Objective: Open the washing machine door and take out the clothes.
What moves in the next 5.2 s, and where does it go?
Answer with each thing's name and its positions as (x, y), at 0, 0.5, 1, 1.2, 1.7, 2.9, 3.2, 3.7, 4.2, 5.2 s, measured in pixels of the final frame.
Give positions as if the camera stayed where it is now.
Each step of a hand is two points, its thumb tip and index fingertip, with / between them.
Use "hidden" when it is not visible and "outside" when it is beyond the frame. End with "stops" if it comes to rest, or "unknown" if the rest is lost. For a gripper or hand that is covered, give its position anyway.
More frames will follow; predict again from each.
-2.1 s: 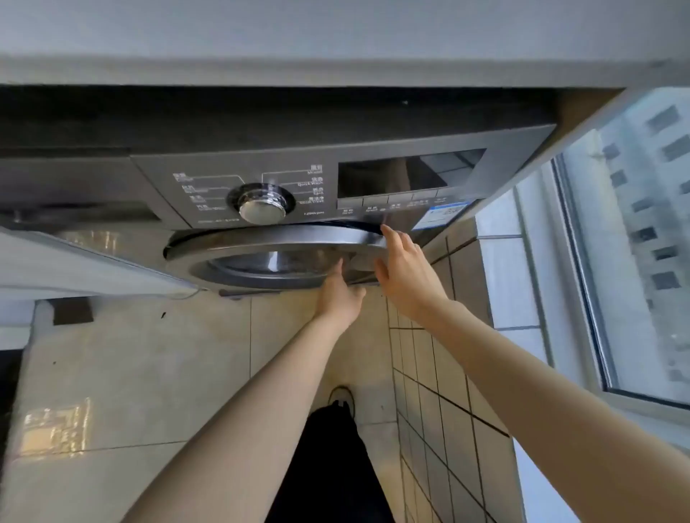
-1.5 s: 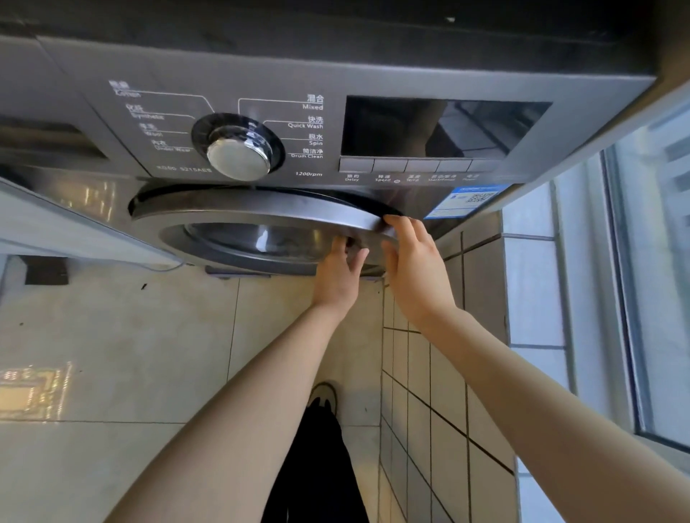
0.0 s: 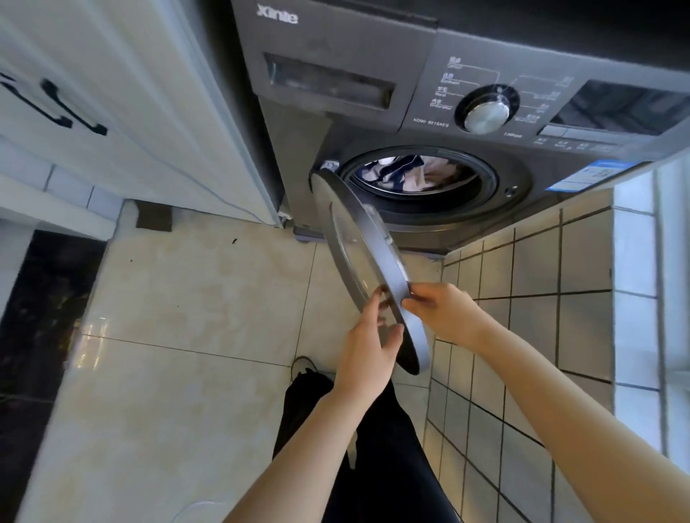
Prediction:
round washing machine door: (370, 267) (335, 259) (289, 265) (274, 261) (255, 262) (219, 264) stops
pink cloth with navy trim: (410, 174) (410, 174) (410, 174) (410, 174) (410, 174) (410, 174) (410, 174) (404, 177) (416, 197) (406, 215)
left hand: (401, 322)/(383, 286) (315, 341)/(296, 310) (210, 317)/(193, 291) (196, 307)/(177, 282) (267, 289)/(264, 249) (384, 206)/(380, 176) (388, 202)/(378, 171) (382, 202)/(382, 205) (394, 234)/(386, 225) (380, 273)/(376, 258)
right hand: (402, 301)/(397, 304) (309, 286)/(322, 263) (242, 267)/(260, 255) (239, 261)/(248, 261) (340, 253)/(343, 240) (408, 189)/(407, 153) (408, 186)/(401, 153) (410, 205)/(401, 194) (408, 246)/(401, 238) (406, 206)/(403, 208)

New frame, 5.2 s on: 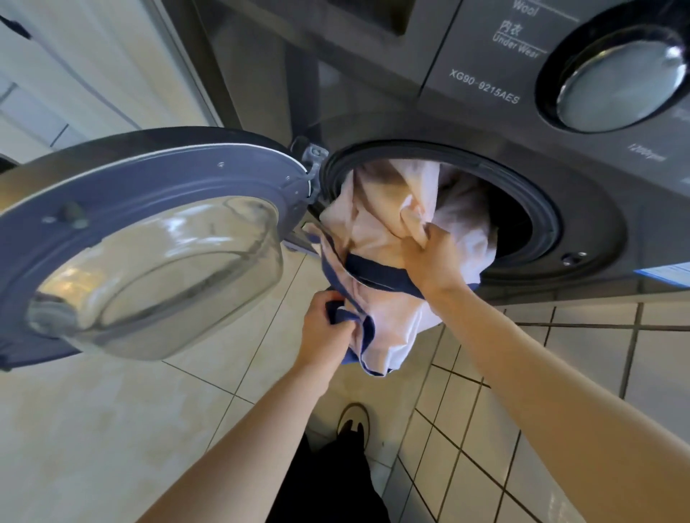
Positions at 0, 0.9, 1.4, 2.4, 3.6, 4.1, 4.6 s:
pink cloth with navy trim: (399, 253) (423, 329) (361, 314) (341, 335) (363, 311) (282, 373) (247, 352)
left hand: (350, 325)/(350, 302) (348, 256)/(349, 263) (338, 307)/(323, 288) (293, 309)/(288, 328) (350, 364)/(349, 320) (218, 457)/(275, 374) (237, 468)/(260, 404)
right hand: (412, 239)/(407, 241) (434, 278)/(414, 265) (330, 417)/(329, 404) (357, 291)/(394, 258) (381, 359)/(360, 258) (337, 347)/(329, 331) (350, 312)/(332, 295)

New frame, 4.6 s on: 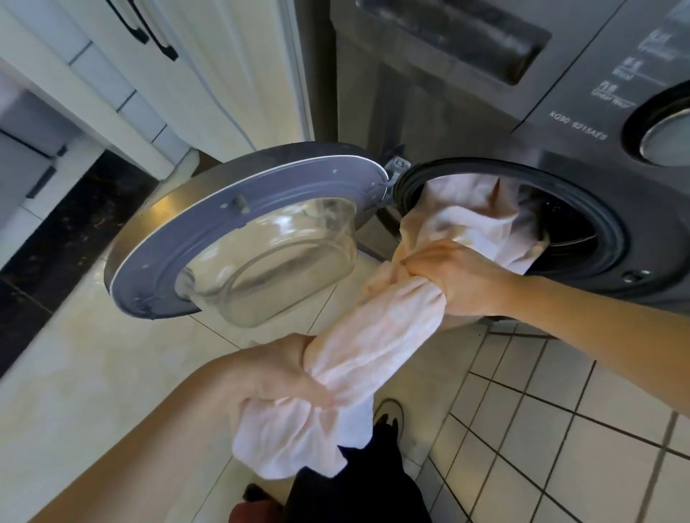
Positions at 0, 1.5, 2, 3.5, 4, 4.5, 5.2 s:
pink cloth with navy trim: (394, 307) (447, 290) (431, 294) hidden (412, 314) (403, 295) (409, 274)
left hand: (338, 409)/(349, 367) (412, 328)/(417, 329) (384, 280)/(388, 308) unknown
right hand: (420, 303)/(407, 286) (457, 300)/(432, 315) (457, 308)/(421, 307) unknown

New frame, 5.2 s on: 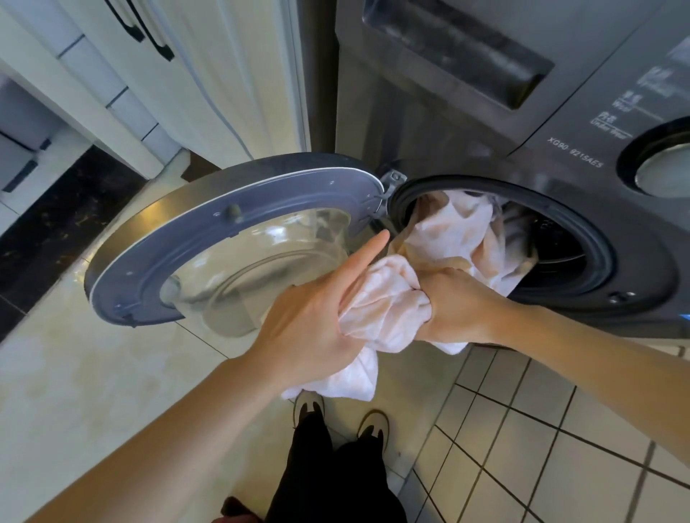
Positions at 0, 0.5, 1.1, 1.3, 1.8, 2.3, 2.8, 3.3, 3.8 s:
pink cloth with navy trim: (404, 291) (413, 280) (395, 278) (392, 287) (391, 286) (404, 273) (404, 305) (384, 300) (383, 321)
left hand: (370, 320)/(384, 232) (365, 315)/(375, 302) (322, 303)/(344, 302) (316, 300)/(338, 298) (326, 319)/(332, 272) (401, 331)/(392, 236) (369, 352)/(374, 314) (318, 334)/(333, 310) (318, 352)/(338, 321)
right hand: (400, 329)/(402, 316) (378, 346)/(386, 314) (377, 342)/(352, 289) (389, 300)/(371, 272) (441, 273)/(442, 227) (390, 326)/(387, 275) (390, 365)/(412, 309) (381, 333)/(363, 289) (404, 335)/(368, 297)

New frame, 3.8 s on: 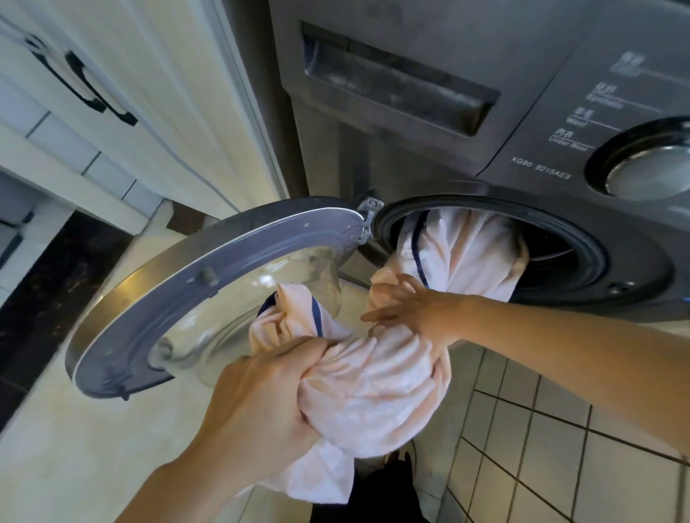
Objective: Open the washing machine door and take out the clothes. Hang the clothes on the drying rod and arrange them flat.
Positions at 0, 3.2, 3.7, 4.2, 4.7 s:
pink cloth with navy trim: (383, 356) hidden (353, 401) outside hidden

